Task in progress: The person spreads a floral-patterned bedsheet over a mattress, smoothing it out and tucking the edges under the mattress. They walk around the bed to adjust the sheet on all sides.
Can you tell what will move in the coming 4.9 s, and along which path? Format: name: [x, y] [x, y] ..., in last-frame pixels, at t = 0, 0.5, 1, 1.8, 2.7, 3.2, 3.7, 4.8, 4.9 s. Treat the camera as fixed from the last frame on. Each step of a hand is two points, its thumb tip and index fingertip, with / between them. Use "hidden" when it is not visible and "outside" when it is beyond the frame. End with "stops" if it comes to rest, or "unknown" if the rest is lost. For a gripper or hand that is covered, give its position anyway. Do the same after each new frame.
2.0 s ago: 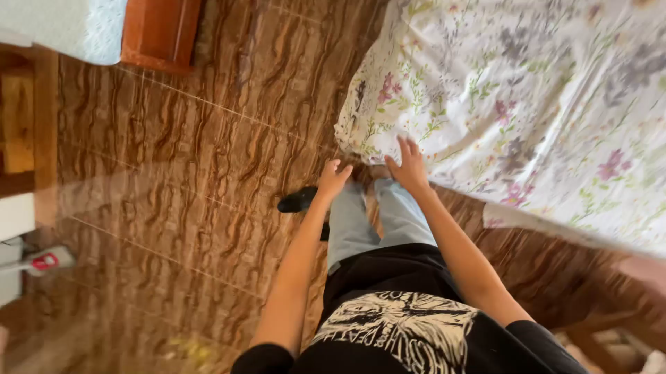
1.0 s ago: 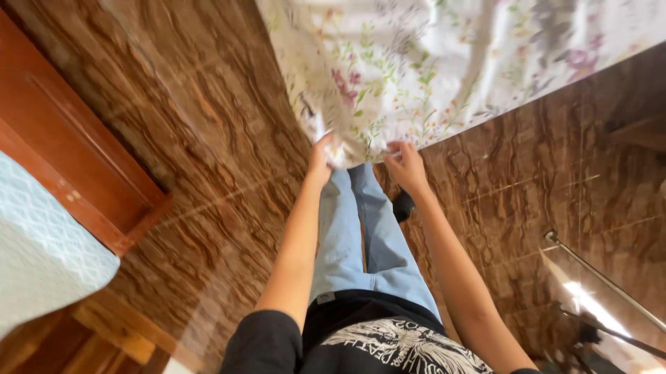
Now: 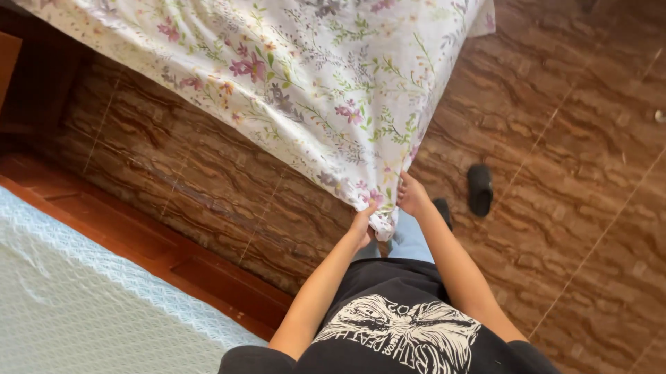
white floral bedsheet: [302, 62] [313, 99] [314, 101] [274, 93] [256, 89] [249, 61] [222, 59] [172, 23] [169, 28]
left hand: [378, 197]/[381, 203] [365, 225]/[364, 227] [351, 213]/[362, 212] [301, 217]/[297, 220] [268, 177]/[256, 179] [232, 186]/[234, 188] [245, 190]/[246, 180] [174, 163]/[176, 166] [174, 164]/[177, 167]
right hand: [397, 164]/[392, 178] [391, 222]/[394, 209] [380, 244]/[371, 221] [371, 247]/[373, 232] [307, 235]/[304, 229] [293, 220]/[289, 212] [201, 184]/[208, 166] [211, 192]/[213, 188] [211, 193]/[213, 189]

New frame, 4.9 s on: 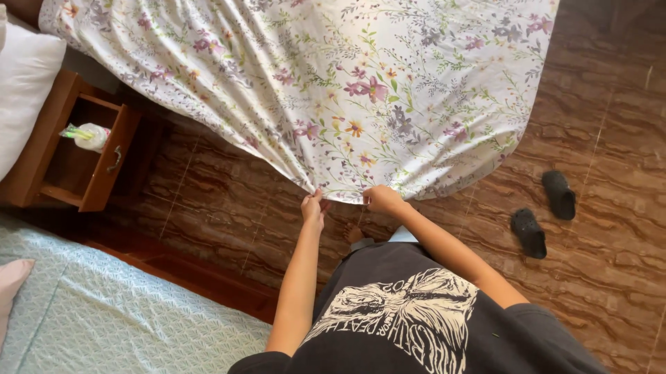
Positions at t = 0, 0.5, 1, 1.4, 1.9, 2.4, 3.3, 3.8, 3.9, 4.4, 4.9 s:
white floral bedsheet: [328, 68] [353, 67] [352, 50] [333, 23] outside [255, 10] [250, 9] [250, 17] [255, 19] [246, 35] [249, 48]
left hand: [319, 189]/[317, 193] [322, 172]/[322, 178] [290, 137]/[294, 140] [250, 125]/[260, 127] [260, 114]/[268, 128] [262, 140]/[270, 157] [259, 134]/[262, 148] [211, 112]/[225, 116] [208, 121]/[221, 126] [209, 128]/[217, 134] [183, 98]/[190, 104]
right hand: [367, 207]/[366, 204] [327, 179]/[328, 171] [334, 194]/[331, 194] [307, 178]/[315, 171] [266, 161]/[271, 131] [269, 160]/[272, 157] [267, 152]/[264, 144] [273, 167]/[270, 159] [277, 170]/[275, 161] [219, 141]/[214, 127] [229, 146]/[229, 144]

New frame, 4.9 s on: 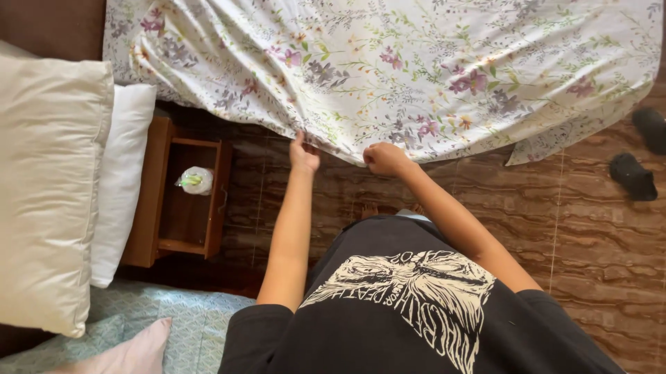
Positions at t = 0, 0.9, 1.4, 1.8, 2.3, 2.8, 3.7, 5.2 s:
white floral bedsheet: [375, 57] [384, 39] [377, 19] [330, 13] [305, 20] outside outside [256, 34]
left hand: [300, 126]/[304, 130] [294, 124]/[298, 133] [261, 135]/[262, 137] [233, 115]/[241, 113] [142, 87]/[157, 87] [209, 64]/[205, 51] [117, 68]/[119, 75] [149, 119]/[136, 125]
right hand: [370, 166]/[369, 164] [322, 150]/[324, 143] [307, 133]/[311, 130] [248, 115]/[252, 116] [259, 135]/[264, 139] [198, 61]/[209, 55] [192, 102]/[185, 106] [238, 118]/[242, 110]

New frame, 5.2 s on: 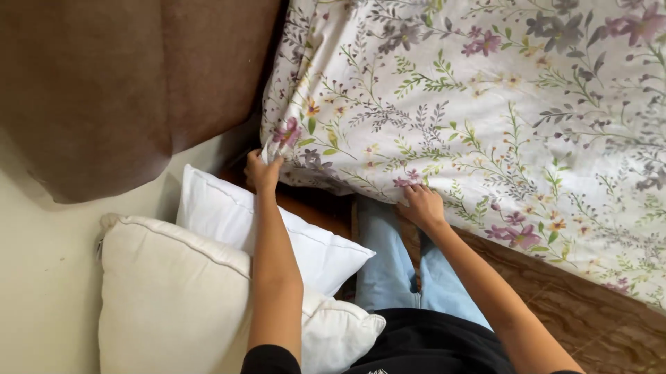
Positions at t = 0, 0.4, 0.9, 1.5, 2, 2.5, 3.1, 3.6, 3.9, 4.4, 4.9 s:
white floral bedsheet: [489, 114] [481, 106] [474, 91] [512, 93] [592, 137] [599, 157] [602, 110] outside outside outside outside
left hand: [281, 157]/[260, 153] [247, 143]/[244, 148] [255, 134]/[255, 143] [338, 121]/[331, 103] [464, 189]/[475, 172] [475, 249]/[478, 242] [479, 266]/[474, 257] [559, 296]/[550, 288] [614, 324]/[614, 315] [621, 326]/[624, 318] outside
right hand: [398, 205]/[408, 196] [402, 237]/[403, 234] [400, 228]/[401, 228] [398, 233]/[397, 227] [480, 247]/[479, 245] [520, 266]/[514, 272] [530, 289]/[525, 289] [560, 301]/[553, 300] [648, 327]/[620, 322] [646, 337]/[642, 334] outside

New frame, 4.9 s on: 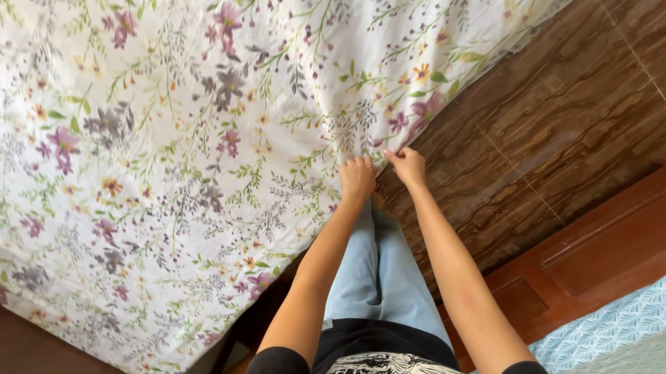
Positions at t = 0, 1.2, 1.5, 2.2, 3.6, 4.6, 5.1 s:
white floral bedsheet: [193, 145] [262, 63] [291, 30] outside [254, 37] stops
left hand: [371, 170]/[366, 163] [449, 114]/[442, 110] [481, 69]/[472, 54] [536, 26]/[518, 22] outside outside outside
right hand: [386, 153]/[394, 158] [478, 90]/[479, 90] [512, 25]/[513, 28] outside outside outside outside

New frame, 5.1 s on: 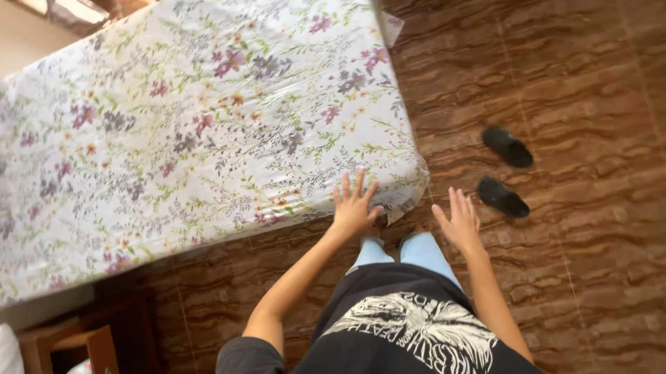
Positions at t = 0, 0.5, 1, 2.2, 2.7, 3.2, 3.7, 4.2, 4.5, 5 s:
white floral bedsheet: [208, 140] [208, 140] [208, 140] [208, 140] [208, 140] [208, 140] [208, 140] [208, 140] [208, 140] [288, 33]
left hand: [381, 210]/[376, 181] [426, 148]/[414, 121] [494, 74]/[464, 58] outside outside outside outside outside outside outside
right hand: [436, 205]/[452, 189] [520, 128]/[542, 106] [599, 40]/[609, 18] outside outside outside outside outside outside outside

